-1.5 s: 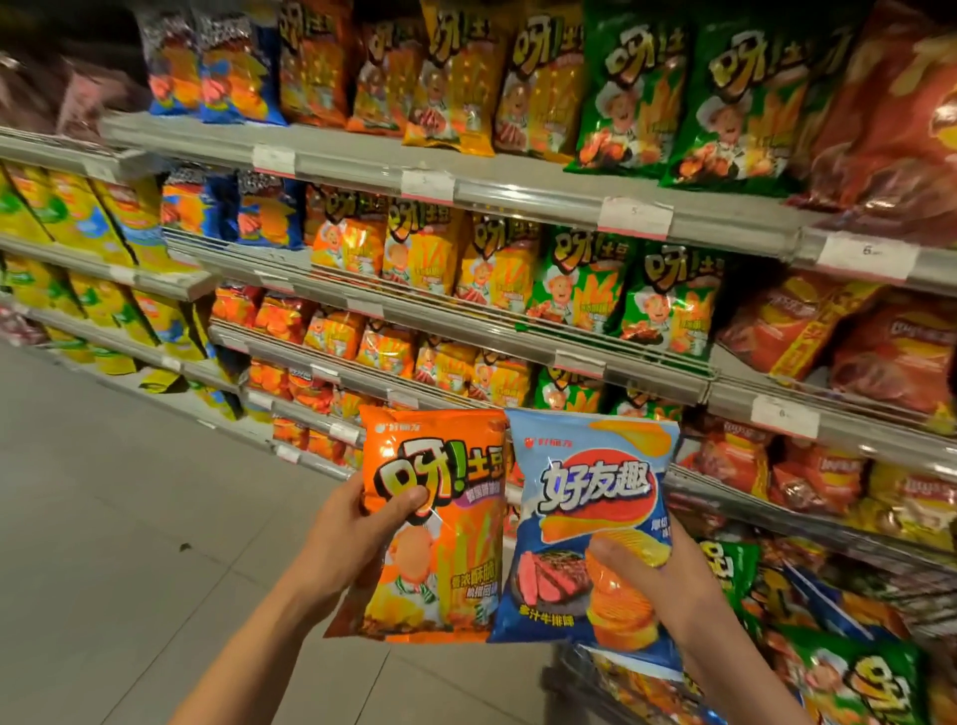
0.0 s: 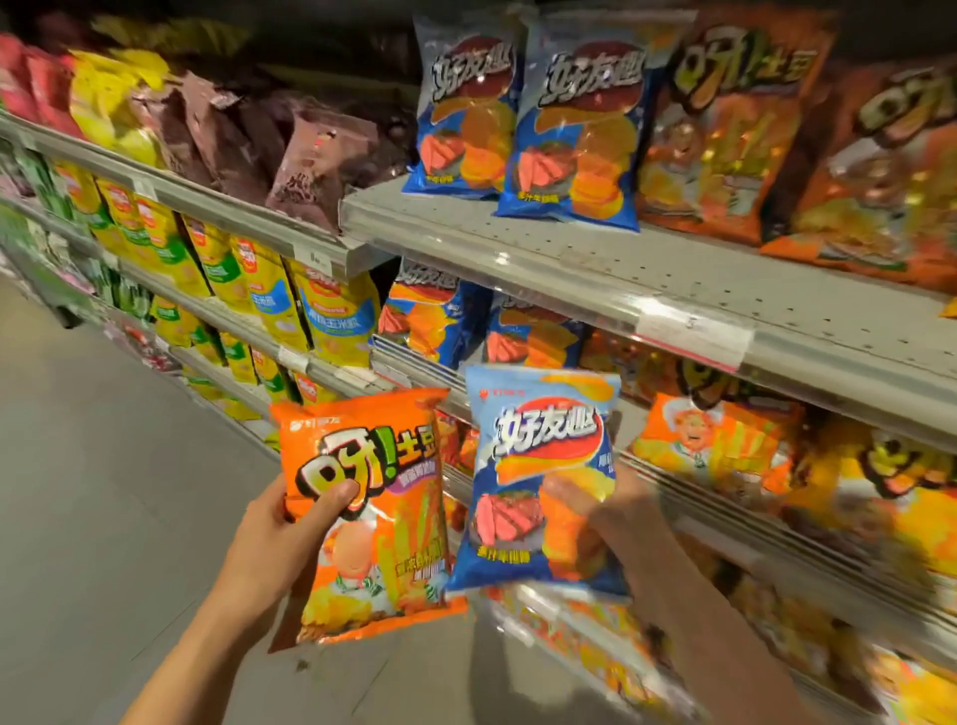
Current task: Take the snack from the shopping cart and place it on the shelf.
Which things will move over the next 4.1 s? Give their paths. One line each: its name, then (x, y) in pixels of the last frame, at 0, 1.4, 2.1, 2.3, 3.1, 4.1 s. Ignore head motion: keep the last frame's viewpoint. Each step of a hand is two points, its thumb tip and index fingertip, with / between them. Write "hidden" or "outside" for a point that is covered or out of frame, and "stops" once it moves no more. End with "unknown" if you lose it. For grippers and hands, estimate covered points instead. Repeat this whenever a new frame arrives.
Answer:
orange potato stick bag: (371, 516) (577, 375) (565, 389) (557, 379) (600, 385) hidden
blue steak chip bag: (538, 481) (750, 547) (702, 542) (700, 536) (682, 500) (559, 399)
left hand: (350, 481)/(351, 465) (586, 332)/(584, 325) (575, 348)/(571, 357) (578, 337)/(575, 342) (598, 360)/(597, 368) (532, 345)/(543, 344)
right hand: (543, 477)/(562, 470) (755, 570)/(784, 549) (711, 557)/(742, 533) (706, 551)/(737, 527) (684, 508)/(714, 486) (566, 396)/(593, 373)

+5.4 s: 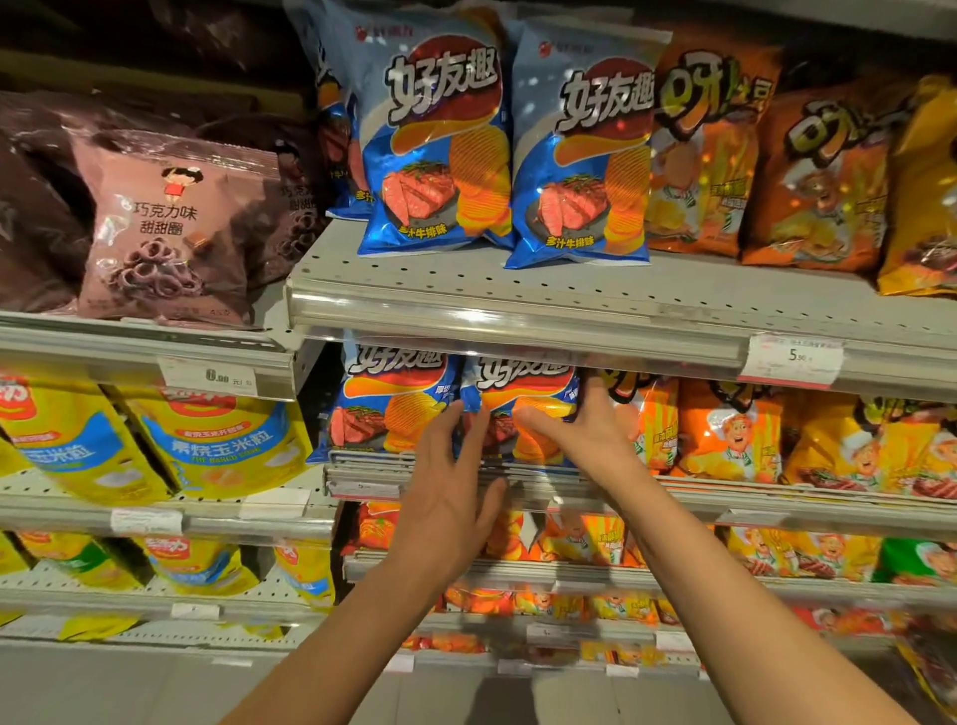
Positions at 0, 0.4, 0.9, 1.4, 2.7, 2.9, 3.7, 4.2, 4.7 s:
left hand: (502, 476)/(489, 407) (521, 434)/(506, 368) (517, 442)/(505, 368) (680, 548)/(678, 472) outside outside outside outside outside
right hand: (522, 409)/(568, 378) (522, 396)/(539, 353) (516, 402)/(538, 364) (739, 506)/(773, 446) outside outside outside outside outside

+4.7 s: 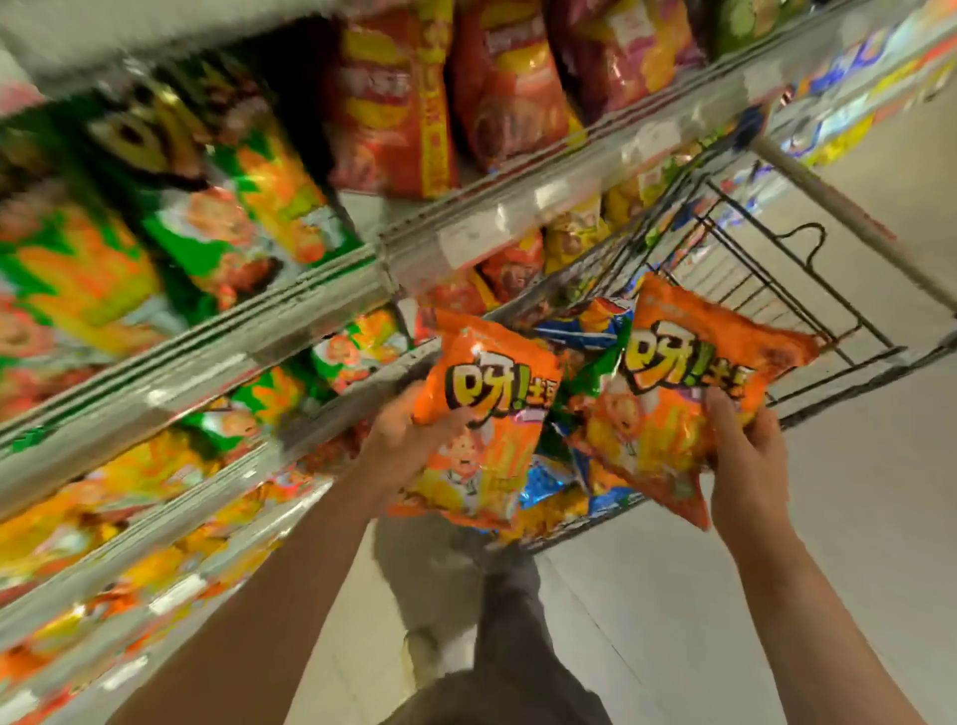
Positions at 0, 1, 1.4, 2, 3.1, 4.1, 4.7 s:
orange potato stick bag: (478, 422) (512, 470) (426, 527) outside hidden hidden hidden
orange potato stick bag: (688, 392) (680, 445) (602, 463) outside hidden hidden hidden
left hand: (477, 410)/(461, 395) (515, 472)/(499, 438) (415, 563)/(398, 522) unknown
right hand: (712, 390)/(711, 386) (688, 444)/(673, 400) (608, 463)/(594, 400) outside unknown

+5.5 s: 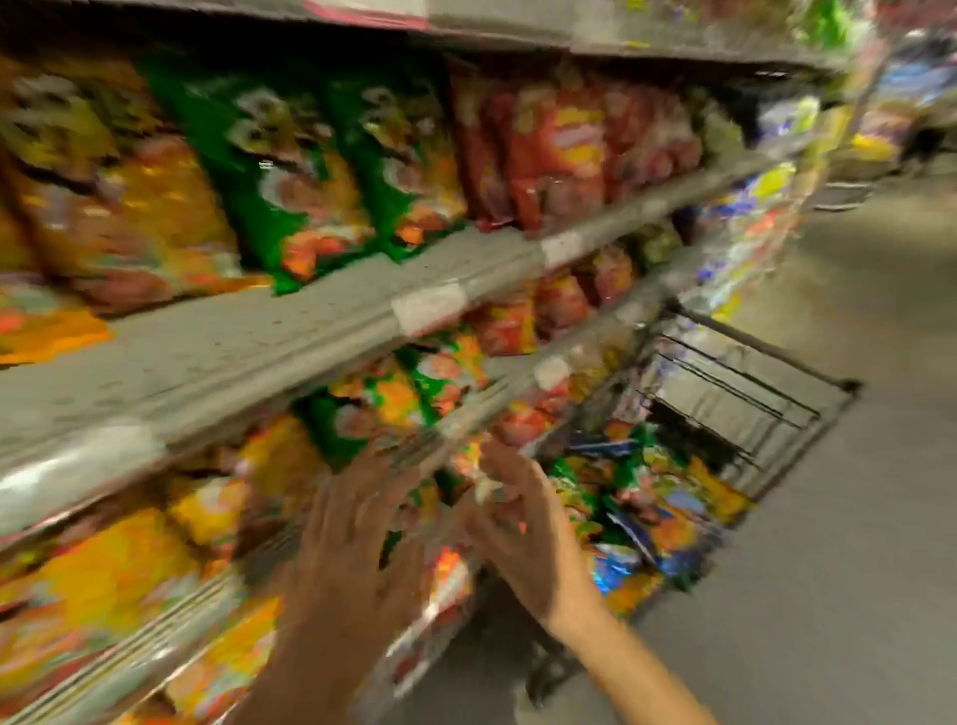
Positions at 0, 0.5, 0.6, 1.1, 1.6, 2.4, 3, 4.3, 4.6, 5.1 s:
green potato stick bag: (646, 471) (646, 471) (646, 471) (646, 471) (646, 471) (638, 437) (572, 384) (395, 192) (385, 193) (386, 180)
blue steak chip bag: (670, 531) (670, 531) (670, 531) (670, 531) (673, 523) (647, 497) (648, 459) (606, 247) (606, 246) (595, 252)
left hand: (441, 530)/(434, 464) (580, 486)/(578, 460) (576, 483)/(573, 464) (562, 490)/(554, 476) (619, 482)/(599, 468) (629, 455)/(611, 440) (571, 410)/(554, 378) (433, 173)/(432, 181) (428, 181)/(425, 197) (498, 194)/(467, 120)
right hand: (472, 497)/(492, 448) (638, 496)/(652, 472) (643, 504)/(657, 490) (641, 508)/(655, 521) (647, 524)/(658, 545) (637, 503)/(634, 513) (655, 453)/(640, 446) (614, 247)/(594, 225) (616, 236)/(586, 227) (601, 250)/(577, 235)

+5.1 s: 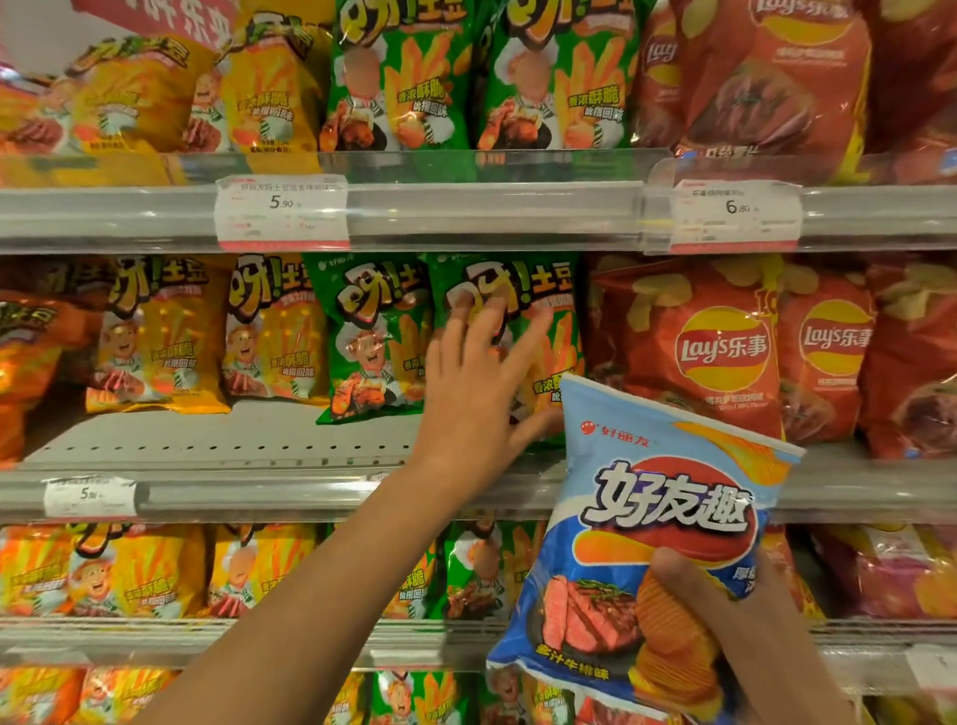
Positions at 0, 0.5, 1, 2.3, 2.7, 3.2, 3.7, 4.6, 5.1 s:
green potato stick bag: (508, 344) (510, 333) (527, 351) stops
blue steak chip bag: (650, 550) (626, 568) (266, 533) outside outside outside outside hidden hidden
left hand: (559, 403)/(536, 313) (539, 435)/(532, 352) (253, 483)/(258, 417) outside outside outside outside outside outside
right hand: (652, 553)/(677, 501) (630, 587)/(655, 511) (285, 533)/(332, 485) outside outside outside outside outside outside

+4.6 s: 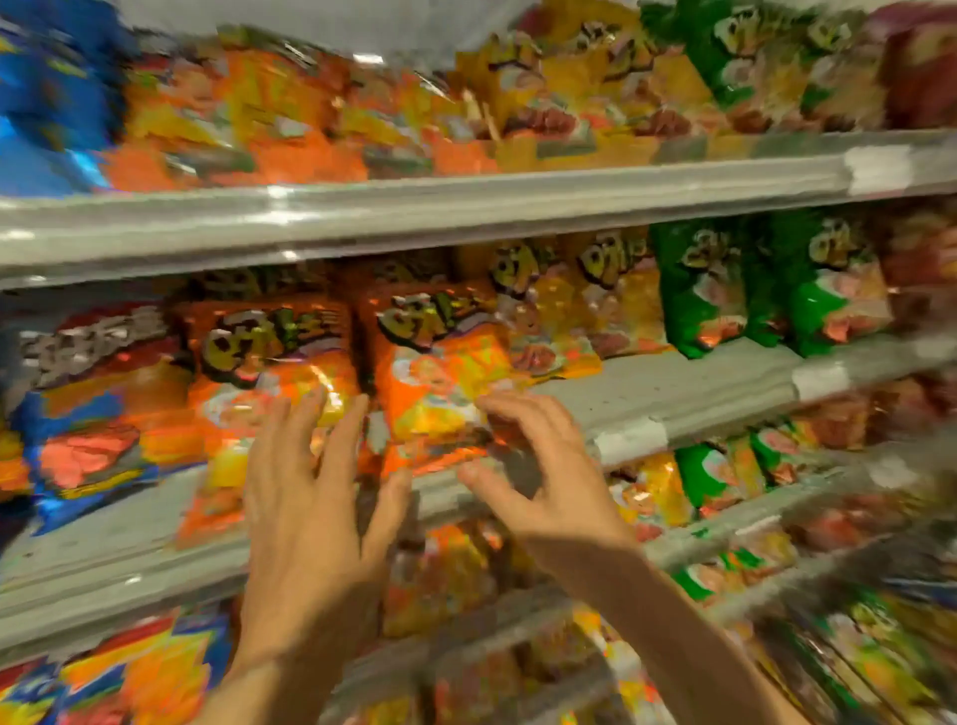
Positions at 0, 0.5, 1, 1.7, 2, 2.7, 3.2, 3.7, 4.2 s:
green potato stick bag: hidden hidden (902, 583) (893, 625) (875, 644) (935, 644) outside outside outside
left hand: (398, 471)/(358, 408) (888, 577)/(843, 557) (916, 632)/(896, 605) (887, 637)/(842, 612) (876, 655)/(829, 630) (911, 647)/(872, 623) outside/(937, 552) outside outside
right hand: (461, 466)/(468, 406) (915, 613)/(920, 569) outside outside outside outside outside outside outside

